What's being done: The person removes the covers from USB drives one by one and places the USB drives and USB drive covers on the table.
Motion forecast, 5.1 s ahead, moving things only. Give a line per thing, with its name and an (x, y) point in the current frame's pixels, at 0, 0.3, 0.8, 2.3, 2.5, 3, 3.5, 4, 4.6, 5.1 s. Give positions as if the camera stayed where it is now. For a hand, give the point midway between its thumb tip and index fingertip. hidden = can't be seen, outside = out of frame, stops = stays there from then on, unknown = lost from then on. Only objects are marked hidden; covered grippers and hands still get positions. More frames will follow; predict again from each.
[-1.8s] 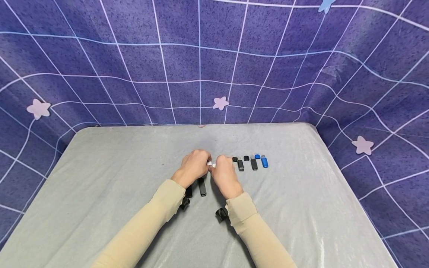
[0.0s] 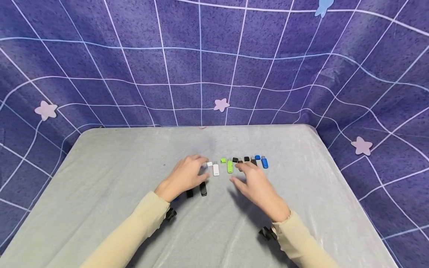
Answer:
black USB drive: (203, 190) (203, 190) (203, 190) (203, 186) (204, 186) (213, 193) (230, 194) (237, 191) (233, 190) (227, 194)
black USB drive cap: (202, 181) (202, 181) (202, 181) (201, 180) (201, 182) (206, 190) (222, 190) (229, 187) (225, 188) (219, 193)
left hand: (204, 168) (202, 178) (197, 190) (183, 201) (184, 200) (186, 199) (190, 200) (189, 197) (203, 192) (213, 191)
right hand: (228, 172) (231, 178) (227, 187) (198, 188) (200, 190) (207, 195) (222, 195) (228, 191) (226, 189) (220, 193)

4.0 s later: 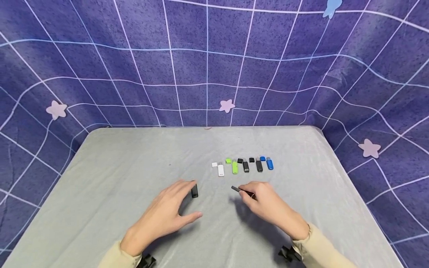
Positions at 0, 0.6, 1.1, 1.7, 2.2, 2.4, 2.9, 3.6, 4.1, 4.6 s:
black USB drive: (243, 191) (238, 191) (232, 195) (227, 197) (229, 197) (229, 196) (229, 199) (232, 205) (233, 203) (233, 199)
black USB drive cap: (234, 188) (230, 188) (224, 193) (219, 196) (217, 197) (217, 198) (217, 201) (216, 206) (217, 205) (218, 199)
left hand: (194, 197) (208, 192) (218, 191) (220, 198) (217, 200) (217, 201) (217, 206) (215, 211) (216, 209) (216, 205)
right hand: (234, 192) (231, 190) (226, 194) (220, 196) (218, 199) (216, 199) (215, 202) (216, 208) (218, 207) (217, 203)

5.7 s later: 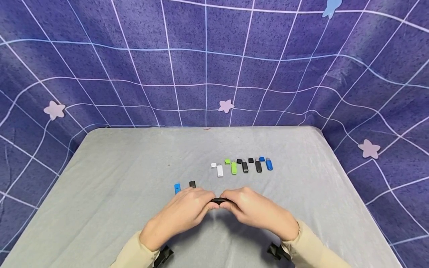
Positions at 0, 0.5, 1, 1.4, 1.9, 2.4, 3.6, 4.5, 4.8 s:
right hand: (215, 207) (218, 211) (219, 214) (219, 214) (220, 213) (221, 214) (216, 205) (217, 210) (218, 210)

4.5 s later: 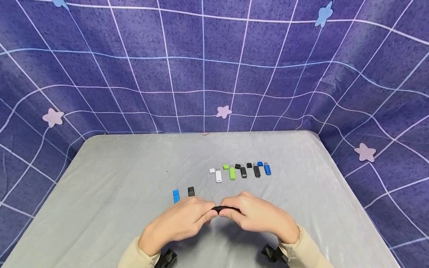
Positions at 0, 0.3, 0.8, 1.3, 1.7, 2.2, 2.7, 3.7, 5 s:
black USB drive: (228, 208) (228, 208) (228, 208) (228, 206) (228, 203) (228, 203) (227, 205) (223, 200) (229, 197)
left hand: (208, 218) (207, 218) (208, 218) (206, 216) (209, 214) (209, 214) (208, 215) (208, 210) (208, 208)
right hand: (216, 216) (217, 216) (218, 216) (217, 214) (217, 211) (215, 211) (215, 211) (212, 207) (215, 205)

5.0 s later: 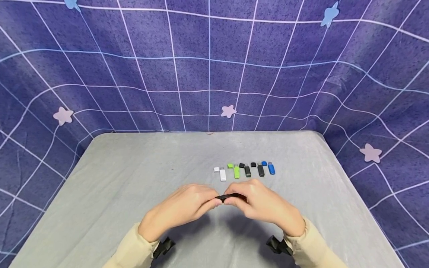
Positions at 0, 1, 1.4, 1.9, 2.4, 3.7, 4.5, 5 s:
black USB drive: (233, 195) (275, 177) (262, 181) (262, 175) (256, 169) (219, 160) (212, 167) (210, 169)
black USB drive cap: (220, 197) (175, 183) (184, 185) (187, 182) (192, 173) (201, 162) (201, 164) (201, 168)
left hand: (213, 205) (176, 187) (184, 187) (186, 183) (190, 174) (198, 163) (198, 165) (198, 169)
right hand: (220, 202) (262, 178) (254, 178) (254, 175) (248, 169) (214, 161) (208, 168) (206, 172)

